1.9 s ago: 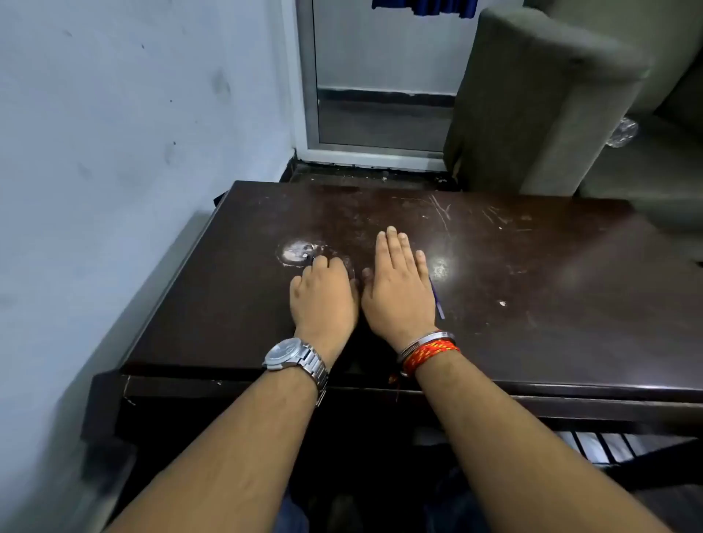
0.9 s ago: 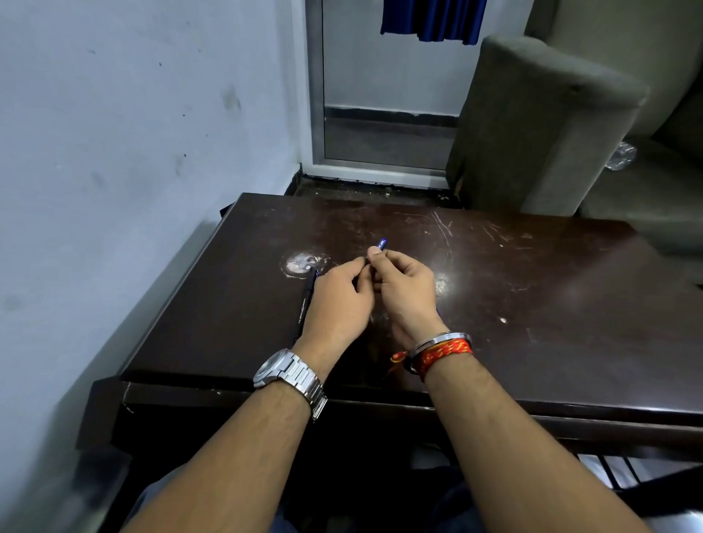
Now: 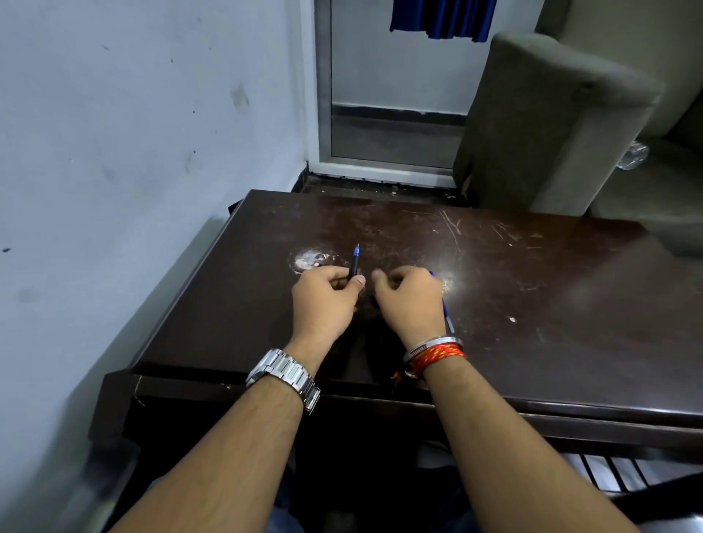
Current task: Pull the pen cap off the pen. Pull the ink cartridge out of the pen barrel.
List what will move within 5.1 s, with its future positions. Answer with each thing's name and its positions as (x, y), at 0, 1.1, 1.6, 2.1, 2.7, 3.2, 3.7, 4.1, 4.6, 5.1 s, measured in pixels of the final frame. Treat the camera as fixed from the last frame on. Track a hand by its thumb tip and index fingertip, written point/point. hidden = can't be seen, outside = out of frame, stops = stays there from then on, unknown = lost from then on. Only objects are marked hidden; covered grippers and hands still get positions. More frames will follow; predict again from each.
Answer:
black pen barrel: (350, 284) (370, 285) (368, 284) (367, 285) (364, 283) (350, 287) (338, 280) (352, 282) (333, 278) (338, 288)
black pen grip with blue tip: (355, 259) (382, 256) (379, 258) (378, 256) (378, 253) (429, 225) (367, 298) (375, 308) stops
blue ink cartridge: hidden hidden hidden hidden hidden (361, 267) (342, 258) (359, 261) (409, 250) (352, 274)
left hand: (361, 275)/(361, 275) (374, 283)/(377, 295) (374, 282)/(380, 287) (372, 284)/(379, 295) (368, 282)/(375, 293) (355, 282)/(360, 296) (342, 272)/(348, 284) (358, 274)/(364, 284) (348, 275)/(352, 289) (349, 292)/(345, 304)
right hand: (375, 269)/(384, 294) (371, 262)/(381, 251) (378, 254)/(390, 249) (372, 264)/(391, 252) (363, 261)/(392, 254) (416, 232)/(438, 233) (364, 300)/(372, 299) (363, 255)/(359, 282) (421, 232)/(412, 242) (394, 245)/(390, 256)

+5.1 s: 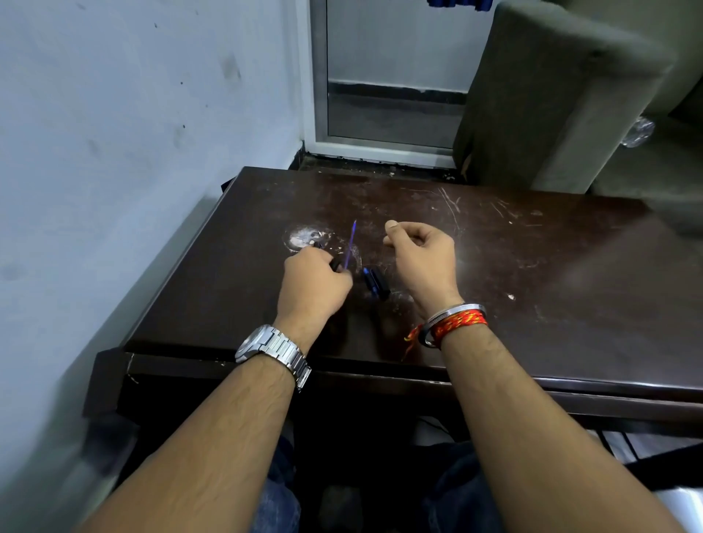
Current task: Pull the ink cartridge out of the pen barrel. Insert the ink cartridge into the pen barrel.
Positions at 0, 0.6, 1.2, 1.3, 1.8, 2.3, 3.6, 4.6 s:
black pen barrel: (334, 265) (318, 253) (348, 258) (355, 260) (376, 261) (373, 255) (355, 250) (376, 262)
black pen grip with blue tip: (370, 282) (370, 282) (370, 282) (370, 282) (370, 282) (370, 282) hidden (412, 199)
blue ink cartridge: (348, 251) (335, 265) hidden hidden hidden hidden hidden hidden
blue ink cartridge: (418, 267) (418, 267) (425, 273) (424, 271) (416, 206) (389, 226) (360, 227) (392, 242)
left hand: (345, 269)/(341, 281) (328, 286)/(323, 287) (354, 254)/(354, 278) (368, 259)/(371, 273) (389, 268)/(389, 253) (384, 263)/(384, 246) (366, 251)/(364, 240) (390, 269)/(391, 259)
right hand: (391, 220)/(387, 232) (436, 223)/(424, 244) (425, 281)/(437, 280) (419, 272)/(433, 278) (406, 212)/(399, 218) (385, 235)/(383, 243) (365, 259)/(389, 283) (406, 208)/(407, 197)

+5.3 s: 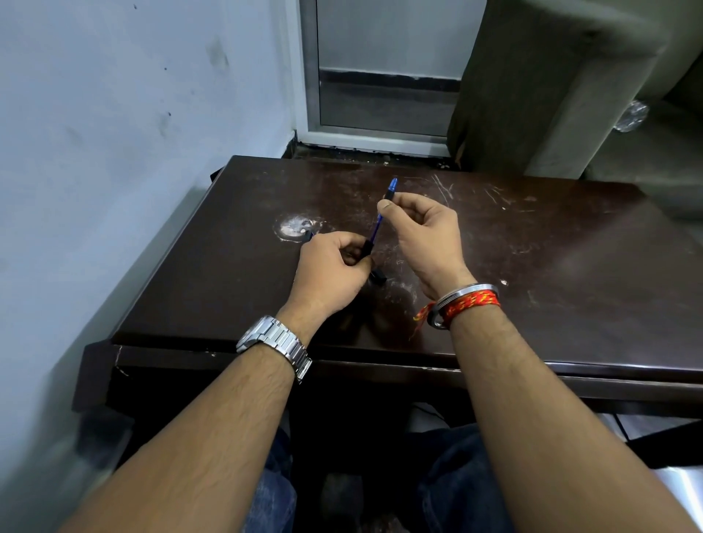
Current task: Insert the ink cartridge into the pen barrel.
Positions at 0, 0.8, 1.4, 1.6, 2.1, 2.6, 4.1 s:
black pen grip with blue tip: (389, 194) (376, 215) stops
right hand: (381, 201)/(382, 201) (371, 225)/(368, 228) (368, 219)/(371, 219) (369, 213)/(374, 211) (375, 220)/(379, 206) (383, 220)/(381, 201) (362, 221)/(372, 215)

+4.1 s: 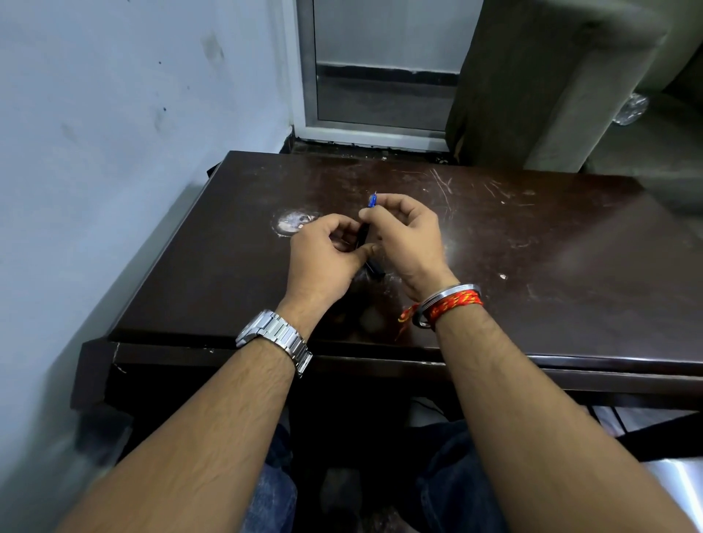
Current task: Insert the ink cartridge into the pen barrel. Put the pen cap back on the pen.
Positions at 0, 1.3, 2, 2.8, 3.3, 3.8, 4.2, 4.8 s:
black pen barrel: (360, 242) (344, 235) (366, 254) (357, 245) (362, 250) (361, 251) (364, 247) (411, 265)
black pen cap with blue clip: (375, 269) (375, 269) (396, 192) (364, 205) (372, 210) (374, 205) (373, 206) (407, 238)
black pen grip with blue tip: (370, 209) (346, 204) (371, 226) hidden hidden hidden hidden hidden
left hand: (376, 249)/(366, 236) (357, 236)/(356, 233) (376, 262)/(381, 242) (362, 250)/(351, 205) (364, 259)/(347, 205) (360, 272)/(339, 206) (367, 272)/(340, 215) (360, 248)/(341, 231)
right hand: (359, 215)/(369, 209) (371, 201)/(371, 219) (397, 192)/(396, 180) (360, 224)/(367, 172) (356, 235)/(369, 179) (352, 243)/(375, 174) (353, 244)/(386, 197) (396, 255)/(416, 257)

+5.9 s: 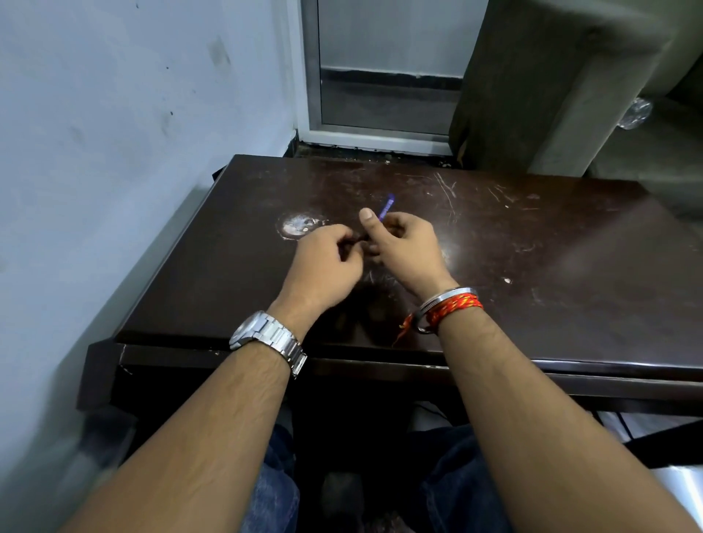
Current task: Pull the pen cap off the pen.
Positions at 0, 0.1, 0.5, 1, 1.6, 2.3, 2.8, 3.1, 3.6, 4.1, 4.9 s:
black pen barrel: (359, 238) (361, 240) (364, 230) (318, 236) (347, 244) (357, 239) (353, 240) (354, 240) (355, 241) (354, 242) (354, 247)
black pen cap with blue clip: (386, 209) (390, 207) (391, 202) (388, 246) (386, 269) stops
black pen grip with blue tip: hidden hidden hidden (326, 216) (361, 227) (381, 211) (374, 208) (377, 210) (377, 212) (378, 213) (414, 194)
left hand: (359, 245)/(362, 248) (363, 253)/(365, 250) (373, 221)/(388, 223) (315, 233)/(325, 255) (353, 242)/(352, 261) (369, 228)/(378, 254) (363, 229)/(376, 241) (366, 230)/(377, 245) (368, 232)/(379, 246) (369, 233)/(379, 248) (369, 237)/(372, 259)
right hand: (362, 211)/(366, 233) (363, 212)/(362, 226) (373, 199)/(370, 229) (374, 251)/(392, 256) (360, 213)/(364, 235) (374, 206)/(366, 213) (367, 210)/(370, 212) (372, 207)/(381, 205) (385, 211)/(387, 201) (372, 213)/(386, 203) (404, 194)/(428, 190)

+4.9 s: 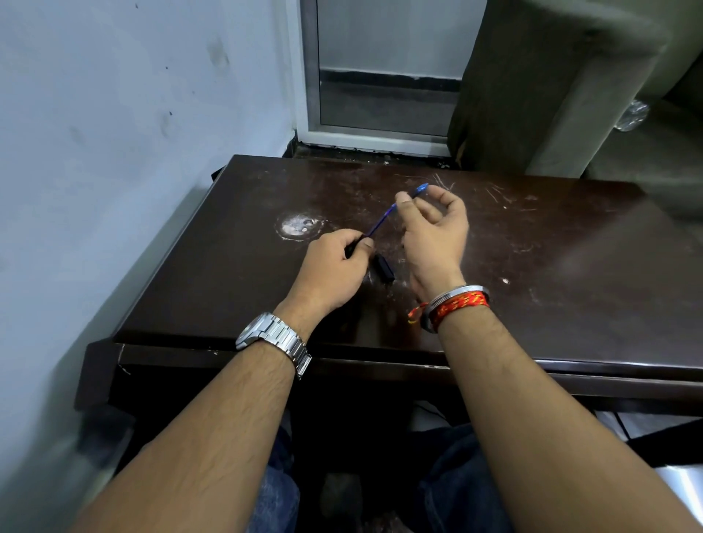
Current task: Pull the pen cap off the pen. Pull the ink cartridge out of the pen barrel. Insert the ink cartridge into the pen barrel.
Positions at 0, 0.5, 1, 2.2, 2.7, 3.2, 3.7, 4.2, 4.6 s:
black pen barrel: (353, 247) (340, 242) (341, 244) (344, 239) (296, 242) (301, 254) (301, 251) (346, 244) (364, 250)
black pen grip with blue tip: (413, 194) (374, 255) (369, 261) (377, 269) stops
blue ink cartridge: (379, 223) (359, 216) (361, 221) (387, 213) (310, 228) (317, 253) (317, 250) hidden hidden
blue ink cartridge: hidden hidden (425, 242) (425, 242) (425, 242) (425, 242) (428, 251) (402, 217) (394, 205)
left hand: (368, 238)/(371, 259) (351, 231)/(354, 253) (354, 235)/(357, 254) (365, 243)/(366, 248) (303, 251)/(300, 260) (320, 275)/(299, 275) (314, 263)/(300, 273) (362, 245)/(369, 248) (375, 258)/(378, 241)
right hand: (402, 195)/(427, 191) (376, 263)/(380, 263) (370, 264)/(371, 266) (387, 211)/(384, 214) (394, 215)/(399, 214) (439, 262)/(440, 263) (442, 264)/(445, 261) (406, 228)/(402, 243) (390, 207)/(384, 213)

